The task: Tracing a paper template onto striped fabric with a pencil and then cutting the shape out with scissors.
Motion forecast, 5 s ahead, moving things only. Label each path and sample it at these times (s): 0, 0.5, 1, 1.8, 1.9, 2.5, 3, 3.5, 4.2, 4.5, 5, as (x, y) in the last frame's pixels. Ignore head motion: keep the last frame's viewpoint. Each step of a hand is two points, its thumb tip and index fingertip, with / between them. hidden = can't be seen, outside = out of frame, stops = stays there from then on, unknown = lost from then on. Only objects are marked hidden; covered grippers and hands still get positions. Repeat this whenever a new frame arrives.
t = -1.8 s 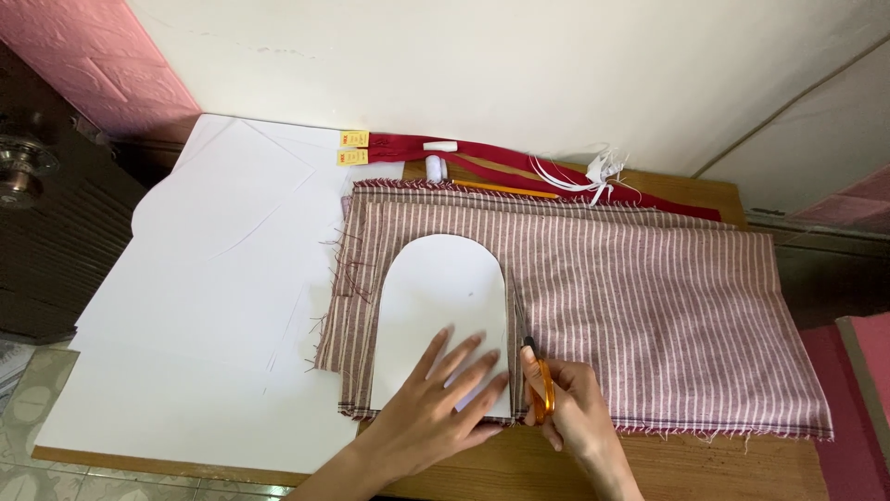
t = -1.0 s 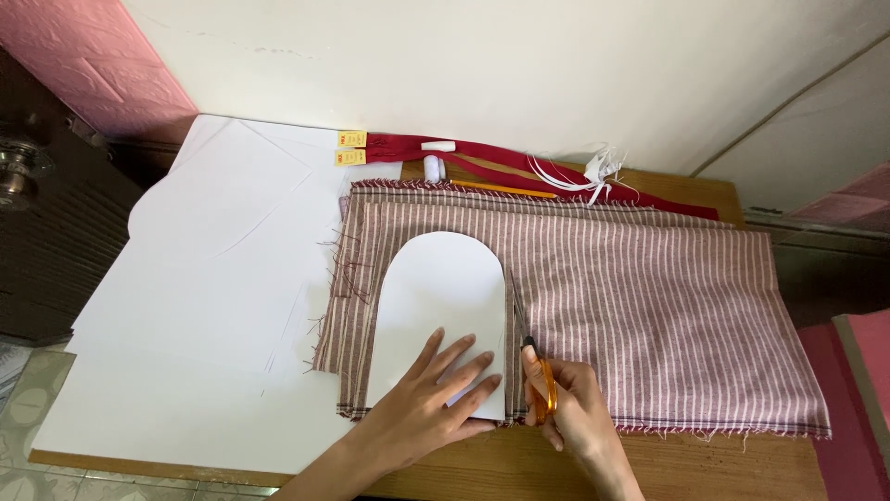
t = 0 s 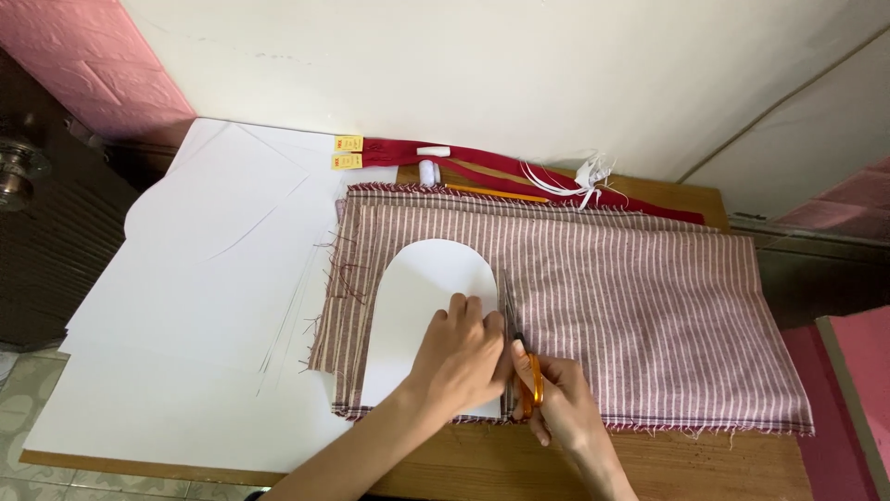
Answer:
orange-handled scissors: (519, 340) (529, 341) (526, 343) (511, 338) (510, 337) (512, 338) (522, 337) (533, 319) (531, 316) (533, 316) (542, 303)
left hand: (495, 371)/(489, 322) (495, 368)/(492, 329) (503, 376)/(486, 337) (470, 379)/(473, 313) (467, 377)/(475, 305) (468, 373)/(470, 306) (470, 375)/(470, 305) (467, 378)/(475, 315) (470, 377)/(475, 315) (475, 377)/(475, 313) (476, 376)/(478, 307)
right hand: (518, 350)/(514, 399) (531, 350)/(530, 403) (529, 353)/(530, 405) (498, 347)/(498, 397) (496, 344)/(496, 397) (500, 347)/(503, 398) (517, 353)/(519, 392) (534, 334)/(540, 372) (534, 330)/(541, 369) (539, 328)/(549, 369) (552, 311)/(565, 353)

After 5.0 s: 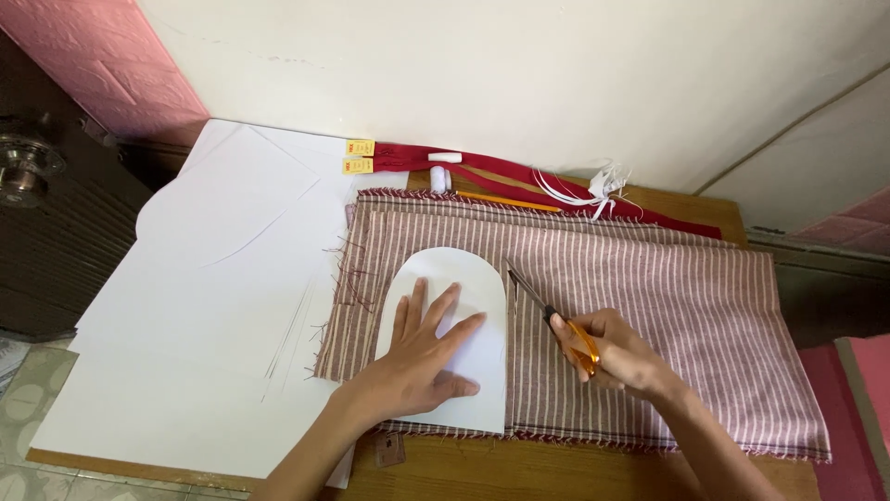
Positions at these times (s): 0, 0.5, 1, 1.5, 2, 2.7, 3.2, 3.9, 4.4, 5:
orange-handled scissors: (549, 315) (545, 306) (545, 301) (552, 297) (550, 283) (548, 271) (541, 259) (530, 247) (525, 238) (519, 234)
right hand: (560, 323)/(573, 366) (551, 320)/(565, 356) (550, 312)/(569, 348) (559, 311)/(570, 336) (557, 294)/(570, 317) (560, 281)/(578, 297) (550, 267)/(574, 283) (539, 255)/(567, 265) (533, 247)/(557, 253) (530, 241)/(553, 243)

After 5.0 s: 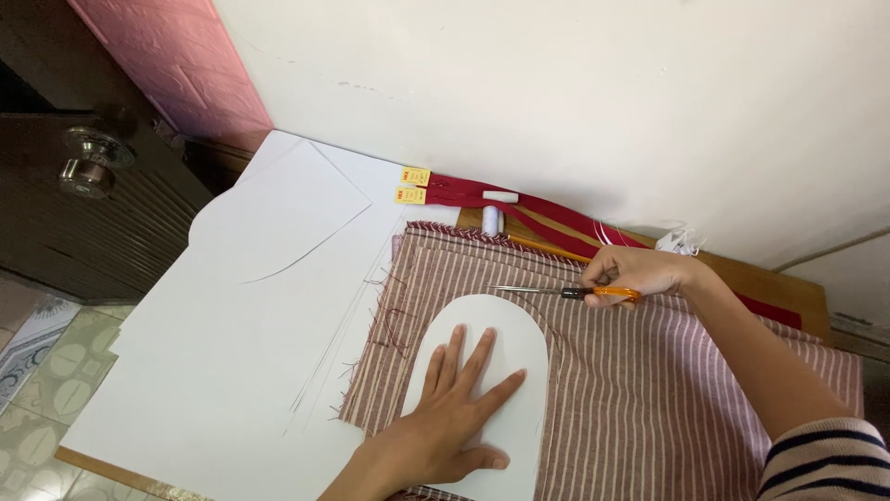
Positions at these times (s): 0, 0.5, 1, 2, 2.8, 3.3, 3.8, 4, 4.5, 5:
orange-handled scissors: (573, 292) (565, 287) (562, 290) (548, 281) (541, 281) (539, 276) (528, 271) (528, 271) (525, 271) (520, 265)
right hand: (585, 304)/(609, 308) (574, 299)/(597, 304) (574, 301)/(599, 303) (558, 294)/(585, 291) (552, 298)/(579, 288) (549, 292)/(578, 279) (534, 289)/(565, 275) (534, 289)/(564, 273) (532, 287)/(561, 274) (532, 280)/(558, 266)

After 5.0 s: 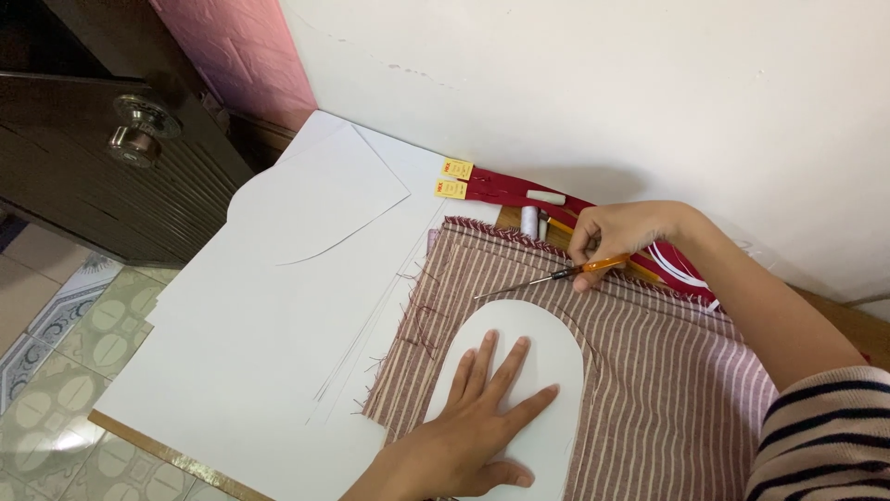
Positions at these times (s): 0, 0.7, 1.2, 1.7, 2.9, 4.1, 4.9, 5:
orange-handled scissors: (565, 273) (555, 267) (547, 263) (543, 264) (527, 264) (526, 264) stops
right hand: (576, 290)/(606, 278) (572, 284)/(594, 271) (569, 281)/(584, 267) (565, 285)/(578, 265) (553, 285)/(553, 263) (545, 289)/(555, 255) (544, 261)/(554, 248) (542, 259)/(553, 247)

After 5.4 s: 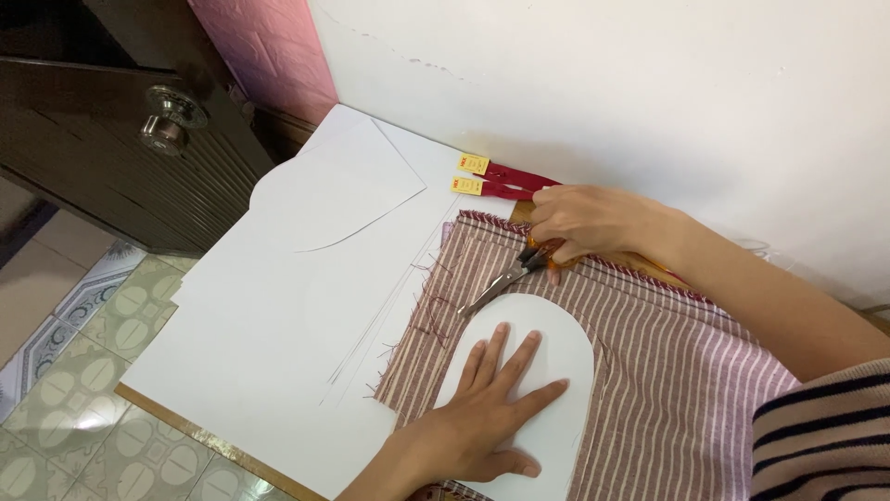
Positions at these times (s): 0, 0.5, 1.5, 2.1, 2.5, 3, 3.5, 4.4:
orange-handled scissors: (530, 259) (529, 258) (525, 259) (533, 271) (738, 240) (752, 415) (698, 352) (721, 343)
left hand: (534, 470)/(566, 384) (534, 470)/(566, 384) (534, 468)/(566, 382) (535, 470)/(568, 384) (541, 482)/(569, 383) (484, 363)/(465, 334) (482, 372)/(447, 332) (489, 331)/(478, 329)
right hand: (550, 262)/(565, 247) (545, 270)/(560, 249) (543, 264)/(558, 251) (549, 310)/(582, 264) (734, 275)/(718, 292) (720, 444)/(768, 481) (673, 405)/(692, 385) (680, 377)/(675, 357)

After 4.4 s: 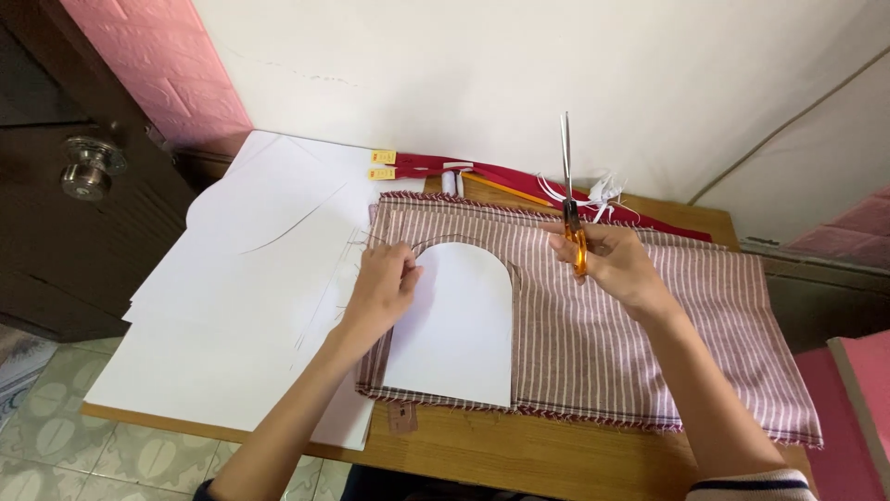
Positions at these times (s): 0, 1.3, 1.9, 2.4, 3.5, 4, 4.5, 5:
orange-handled scissors: (570, 213) (604, 236) (614, 233) (603, 221) (665, 251) (678, 309) (701, 333) (698, 333)
arch-shaped white paper template: (452, 324) (485, 290) (505, 280) (423, 338) stops
arch-shaped striped fabric piece: hidden (406, 291) (346, 174) (444, 233) (572, 310) (582, 312) (602, 328) (602, 329)
left hand: (422, 271)/(413, 274) (424, 211)/(436, 203) (302, 105)/(306, 94) (405, 158)/(422, 155) (525, 286)/(515, 249) (523, 346)/(528, 290) (563, 386)/(552, 353) (519, 267)/(492, 278)
right hand: (550, 241)/(550, 239) (540, 266)/(569, 259) (572, 261)/(577, 257) (546, 248)/(558, 231) (626, 268)/(654, 267) (621, 336)/(647, 316) (654, 364)/(669, 343) (656, 345)/(677, 337)

